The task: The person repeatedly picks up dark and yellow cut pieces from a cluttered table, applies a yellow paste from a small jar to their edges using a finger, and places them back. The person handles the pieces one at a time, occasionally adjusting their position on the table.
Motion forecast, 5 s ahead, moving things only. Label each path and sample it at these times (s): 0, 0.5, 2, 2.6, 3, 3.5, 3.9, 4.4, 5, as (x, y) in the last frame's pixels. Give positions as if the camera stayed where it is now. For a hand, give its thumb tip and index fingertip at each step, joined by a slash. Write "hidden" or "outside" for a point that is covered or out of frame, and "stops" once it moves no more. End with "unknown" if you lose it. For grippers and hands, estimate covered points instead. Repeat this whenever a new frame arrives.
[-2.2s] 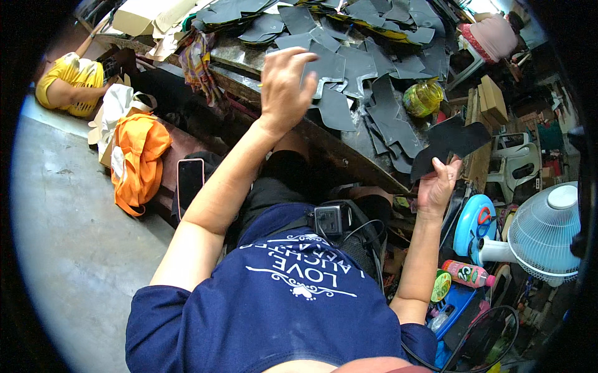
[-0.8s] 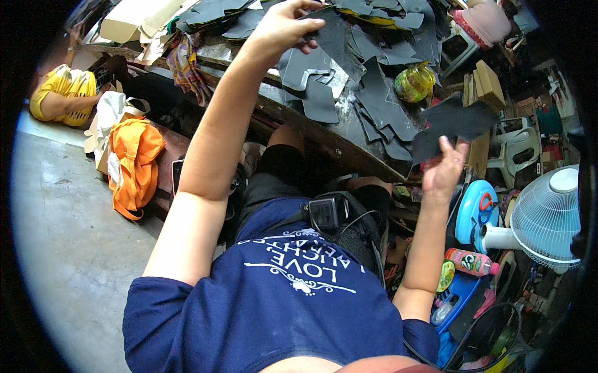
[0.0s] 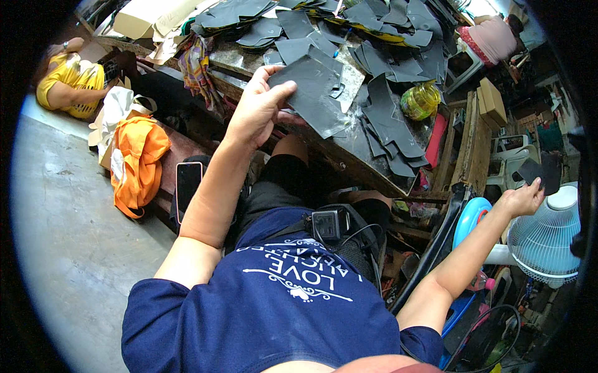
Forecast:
dark cut piece with curved tail: (540, 173) (521, 144) (369, 150) (362, 165) (366, 170) (356, 174) (357, 171) (363, 150) (328, 140)
dark angular cut piece: (314, 90) (320, 92) (341, 83) (354, 93) (364, 90) (365, 90) (368, 87) (387, 70) (329, 61)
left hand: (294, 84)/(287, 67) (310, 92)/(293, 57) (336, 108)/(343, 78) (346, 139)/(351, 85) (354, 143)/(364, 85) (371, 131)/(365, 88) (369, 122)/(364, 86) (365, 118)/(349, 68) (324, 90)/(315, 71)
right hand: (539, 180)/(539, 178) (509, 152)/(516, 151) (372, 146)/(383, 125) (385, 132)/(389, 118) (382, 125)/(388, 118) (376, 125)/(381, 124) (388, 116)/(385, 123) (400, 86)/(397, 86) (428, 112)/(435, 100)

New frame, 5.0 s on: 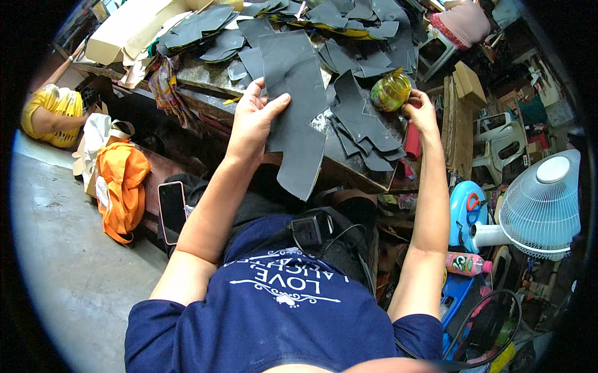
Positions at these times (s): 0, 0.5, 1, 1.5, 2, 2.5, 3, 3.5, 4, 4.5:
dark cut piece with curved tail: (299, 145) (287, 144) (284, 144) (264, 145) (266, 147) (345, 151) (367, 154) (377, 160) (391, 140) (387, 145)
dark angular cut piece: (289, 65) (273, 64) (263, 66) (242, 70) (241, 71) (350, 61) (376, 74) (390, 86) (423, 86) (432, 106)
yellow jar lid: (411, 101) (431, 88) (409, 78) (410, 76) (399, 81) stops
left hand: (288, 95)/(278, 77) (272, 93)/(265, 76) (264, 94)/(255, 77) (246, 97)/(239, 83) (247, 97)/(238, 83) (337, 114)/(325, 89) (355, 116)/(352, 125) (376, 128)/(358, 127) (358, 118)/(351, 107) (316, 59)/(311, 51)
right hand: (402, 103)/(409, 90) (439, 88)/(432, 85) (413, 62)/(413, 57) (396, 73)/(416, 60) (388, 85)/(399, 57) (351, 117)/(351, 102) (384, 98)/(376, 96) (400, 100)/(388, 100) (395, 134)/(394, 127) (400, 136)/(399, 129)

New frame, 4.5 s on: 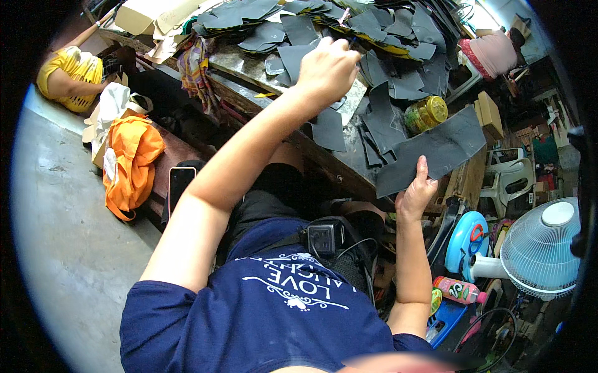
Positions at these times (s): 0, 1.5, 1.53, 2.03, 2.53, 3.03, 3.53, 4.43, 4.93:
dark cut piece with curved tail: (409, 166) (409, 167) (408, 167) (428, 159) (379, 89) (374, 81) (394, 65) (387, 72) (393, 117)
dark angular cut piece: (458, 136) (456, 137) (456, 137) (456, 118) (400, 56) (395, 50) (422, 44) (426, 29) (433, 69)
dark angular cut piece: (292, 59) (303, 63) (303, 63) (302, 64) (321, 67) (315, 70) (321, 72) (302, 54) (317, 97)
left hand: (355, 69)/(352, 60) (317, 33)/(315, 32) (314, 32)/(312, 32) (309, 32)/(308, 34) (306, 71)/(314, 55) (298, 86)/(313, 66) (297, 91)/(311, 68) (320, 81)/(320, 63) (311, 27)/(314, 19)
right hand: (423, 159)/(423, 153) (424, 161)/(422, 154) (423, 161)/(422, 154) (438, 143)/(431, 133) (392, 79)/(379, 76) (383, 74)/(378, 69) (394, 63)/(396, 61) (408, 60)/(410, 55) (402, 104)/(405, 91)

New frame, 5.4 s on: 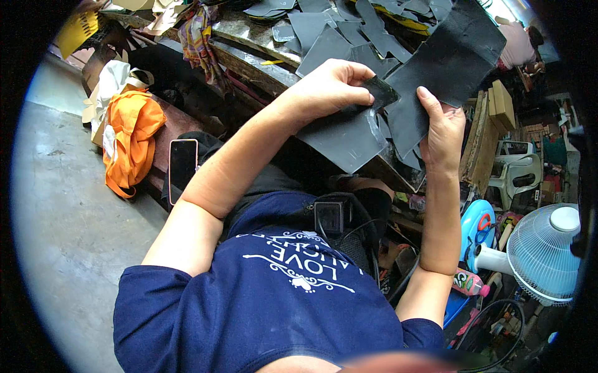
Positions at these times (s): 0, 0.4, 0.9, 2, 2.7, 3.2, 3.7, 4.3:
dark cut piece with curved tail: (411, 110) (403, 109) (401, 109) (409, 91) (407, 91) (404, 91) (404, 92) (400, 88)
dark angular cut piece: (460, 48) (459, 46) (456, 47) (430, 39) (426, 41) hidden hidden hidden
dark angular cut piece: (348, 135) (349, 139) (350, 141) (364, 146) (376, 153) (366, 148) stops
left hand: (372, 101)/(381, 90) (376, 103)/(386, 93) (377, 101)/(383, 94) (404, 94)/(403, 100) (402, 108)/(403, 99) (380, 122)/(390, 99) (392, 104)/(397, 101) (394, 112)/(395, 88)
right hand: (422, 89)/(427, 73) (413, 88)/(420, 73) (412, 89)/(417, 75) (408, 99)/(415, 80) (404, 99)/(415, 75) (398, 98)/(409, 73) (398, 98)/(413, 72) (408, 97)/(420, 72)

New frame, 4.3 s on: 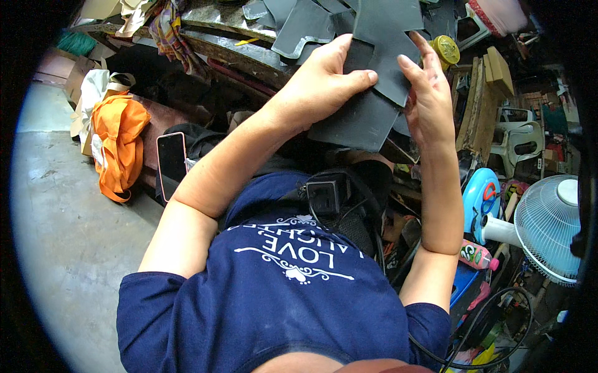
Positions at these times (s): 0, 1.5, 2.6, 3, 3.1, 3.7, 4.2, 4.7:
dark cut piece with curved tail: (388, 51) (371, 37) (391, 38) (469, 50) (479, 49) (447, 22) stops
dark angular cut piece: hidden outside outside (470, 5) (475, 10) (446, 0) stops
dark angular cut piece: (357, 116) (341, 112) (382, 103) (447, 109) (462, 101) (446, 75) stops
left hand: (382, 77)/(381, 52) (345, 40)/(352, 49) (364, 20)/(363, 7) (392, 81)/(397, 58) (383, 107)/(393, 89) (344, 91)/(352, 77) (326, 69)/(333, 58) (323, 35)/(328, 25)
right hand: (397, 61)/(408, 34) (365, 100)/(363, 110) (419, 50)/(442, 32) (465, 75)/(495, 66) (476, 72)/(497, 67) (431, 72)/(451, 53) (376, 95)/(384, 67) (380, 91)/(388, 66)

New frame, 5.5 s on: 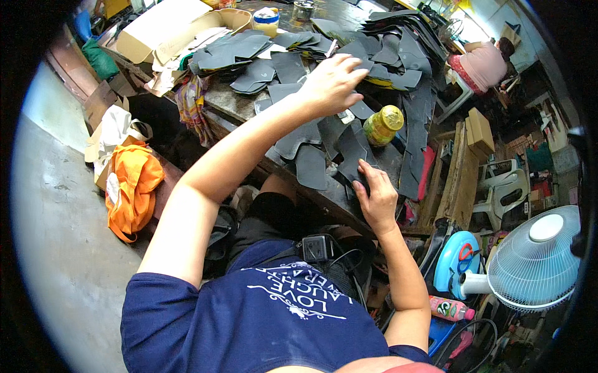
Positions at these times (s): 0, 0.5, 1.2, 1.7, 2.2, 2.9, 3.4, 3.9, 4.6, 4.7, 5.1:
dark cut piece with glued edge: (299, 138) (299, 138) (299, 138) (299, 138) (281, 119) (269, 107) (326, 122) (316, 126) (309, 135) stops
dark cut piece with curved tail: (311, 167) (311, 167) (311, 167) (311, 167) (311, 167) (311, 167) (311, 167) (311, 167) (265, 91) (289, 93) (354, 153)
left hand: (357, 95)/(363, 70) (364, 114)/(374, 94) (368, 101)/(366, 83) (293, 118)/(287, 106) (268, 133)/(269, 112) (252, 123)/(251, 111) (311, 144)/(311, 123) (308, 142)/(312, 121) (263, 78)/(267, 64) (290, 96)/(292, 80) (304, 141)/(302, 122)
right hand: (356, 183)/(362, 162) (357, 182)/(363, 162) (358, 183)/(363, 164) (358, 191)/(364, 158) (366, 183)/(375, 150) (361, 181)/(373, 151) (348, 180)/(355, 150) (349, 186)/(351, 155) (350, 175)/(350, 150) (376, 159)/(357, 142) (360, 160)/(361, 147)

